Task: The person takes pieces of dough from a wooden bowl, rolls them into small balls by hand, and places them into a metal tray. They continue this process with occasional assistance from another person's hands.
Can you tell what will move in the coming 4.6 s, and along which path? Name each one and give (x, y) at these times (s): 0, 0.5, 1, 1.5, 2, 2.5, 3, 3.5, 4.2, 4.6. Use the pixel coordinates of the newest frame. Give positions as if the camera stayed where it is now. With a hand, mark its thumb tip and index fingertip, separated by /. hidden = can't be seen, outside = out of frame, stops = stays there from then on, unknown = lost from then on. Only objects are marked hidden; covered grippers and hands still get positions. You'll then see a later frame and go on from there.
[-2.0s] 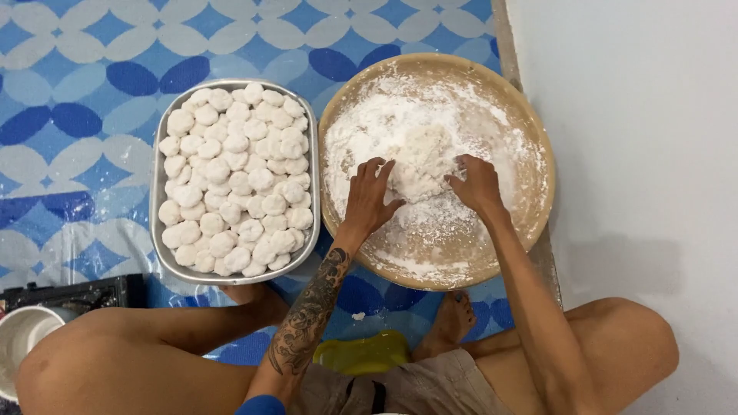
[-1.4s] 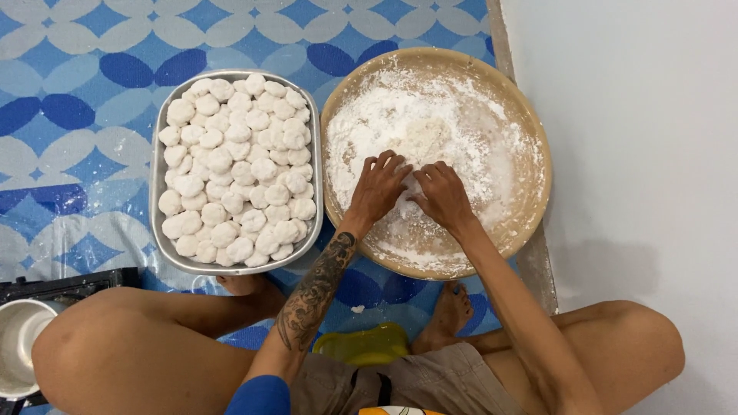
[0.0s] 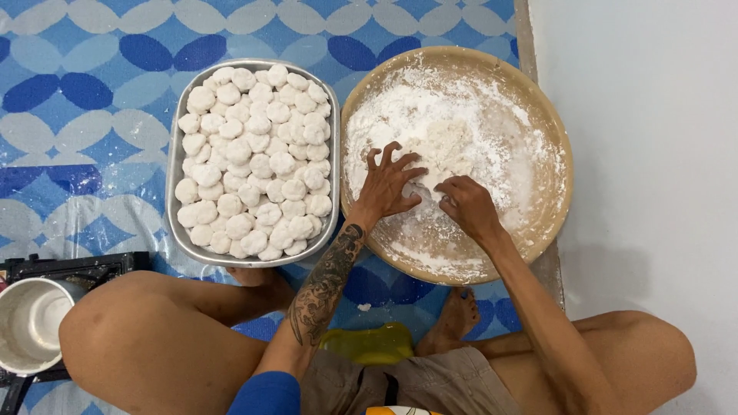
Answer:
small piece of white dough: hidden hidden (441, 188) (446, 195) (460, 187) (456, 188) (464, 193) (476, 178) hidden hidden
left hand: (413, 198)/(422, 175) (413, 198)/(423, 172) (418, 190)/(433, 176) (418, 178)/(426, 175) (421, 188)/(432, 167) (439, 193)/(449, 178) (440, 190)/(439, 187) (436, 195)/(437, 179) (347, 138)/(338, 107) (336, 135)/(325, 106)
right hand: (444, 200)/(437, 190) (427, 202)/(455, 191) (431, 194)/(446, 177) (441, 202)/(446, 190) (457, 198)/(468, 179) (447, 194)/(452, 182) (458, 204)/(468, 190) (473, 185)/(483, 169) (385, 165)/(379, 157) (381, 168)/(375, 161)

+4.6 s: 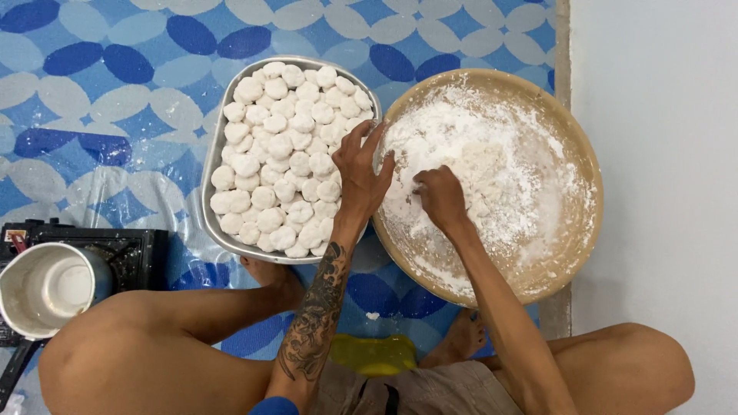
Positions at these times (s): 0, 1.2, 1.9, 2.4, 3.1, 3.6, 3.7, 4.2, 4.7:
small piece of white dough: hidden (399, 172) (396, 170) hidden hidden hidden hidden hidden (415, 174)
left hand: (390, 156)/(385, 126) (389, 149)/(385, 120) (390, 152)/(386, 120) (391, 162)/(392, 132) (390, 174)/(395, 148) (385, 165)/(386, 131) (383, 164)/(382, 129) (392, 155)/(386, 121) (392, 155)/(387, 123)
right hand: (419, 190)/(415, 183) (402, 178)/(401, 170) (399, 176)/(401, 173) (402, 188)/(410, 176) (412, 184)/(416, 181) (417, 180)/(419, 174) (416, 174)/(418, 173) (407, 175)/(414, 174) (419, 176)/(418, 170)

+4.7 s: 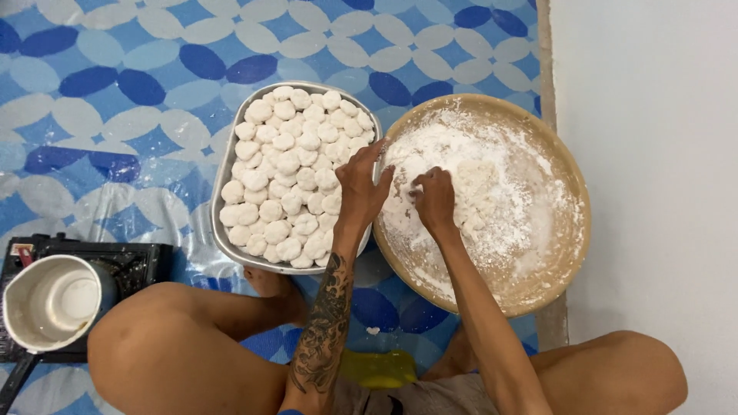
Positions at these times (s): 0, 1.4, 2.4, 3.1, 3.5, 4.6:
small piece of white dough: (413, 190) (403, 194) (428, 190) (457, 186) (451, 179) (462, 173)
left hand: (391, 170)/(387, 140) (392, 174)/(389, 147) (417, 199)/(428, 180) (452, 193)/(459, 149) (445, 184)/(446, 162) (455, 180)/(455, 146)
right hand: (417, 192)/(416, 187) (402, 209)/(406, 192) (432, 193)/(437, 182) (456, 184)/(455, 174) (458, 181)/(453, 175) (461, 180)/(465, 170)

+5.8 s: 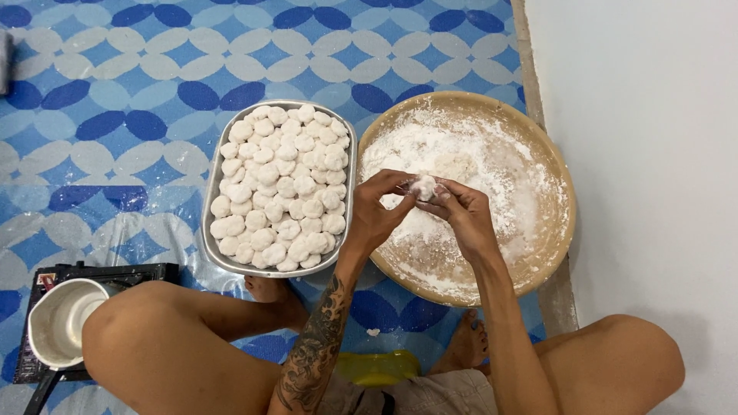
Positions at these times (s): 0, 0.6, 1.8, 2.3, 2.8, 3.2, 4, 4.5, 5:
small piece of white dough: (423, 187) (420, 190) (436, 179) (436, 173) (439, 175) (429, 187) (436, 176) (441, 178) (439, 191)
left hand: (418, 194)/(419, 178) (414, 193)/(412, 171) (427, 182)/(426, 170) (428, 182)/(422, 160) (431, 179)/(431, 167) (421, 185)/(424, 172) (424, 189)/(430, 176) (433, 185)/(433, 168) (433, 194)/(430, 183)
right hand: (433, 186)/(425, 180) (421, 200)/(424, 187) (438, 185)/(452, 176) (443, 183)/(450, 173) (433, 188)/(444, 164) (432, 204)/(442, 180) (449, 186)/(447, 175) (445, 186)/(452, 174) (443, 188)/(443, 180)

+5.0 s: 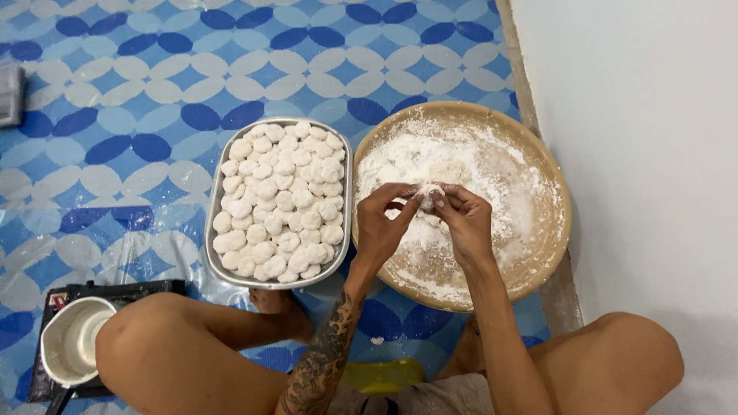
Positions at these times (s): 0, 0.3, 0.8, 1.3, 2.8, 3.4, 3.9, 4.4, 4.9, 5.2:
small piece of white dough: (429, 195) (425, 194) (424, 168) (419, 171) (393, 204) (390, 174) (392, 183) (391, 187) (406, 170) (408, 182)
left hand: (422, 198)/(419, 187) (419, 206)/(419, 185) (380, 204)/(371, 183) (379, 193)/(373, 176) (357, 193)/(352, 178) (354, 190)/(348, 175) (373, 191)/(367, 176) (383, 195)/(382, 180) (395, 172)/(394, 159) (398, 183)/(400, 171)
right hand: (433, 192)/(433, 184) (427, 193)/(427, 183) (418, 175)/(423, 164) (418, 178)/(420, 164) (395, 214)/(394, 202) (393, 178)/(392, 165) (399, 189)/(397, 178) (391, 200)/(401, 177) (408, 180)/(418, 162) (409, 182)/(412, 171)

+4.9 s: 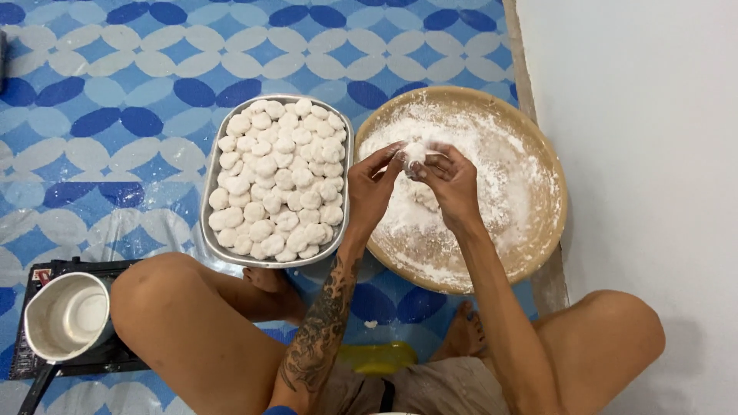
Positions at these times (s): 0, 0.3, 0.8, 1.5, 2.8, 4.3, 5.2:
small piece of white dough: (414, 154) (416, 167) (417, 166) (417, 167) (418, 173) (425, 172) (427, 167)
left hand: (403, 156)/(402, 142) (407, 167)/(409, 154) (406, 173)/(401, 154) (406, 173)/(402, 166) (406, 177)/(404, 167) (417, 173)/(416, 167) (414, 175)/(411, 166)
right hand: (415, 165)/(425, 148) (416, 167)/(419, 156) (426, 169)/(429, 160) (418, 182)/(434, 163) (421, 180)/(432, 171) (425, 191)/(436, 169) (434, 179)/(448, 163)

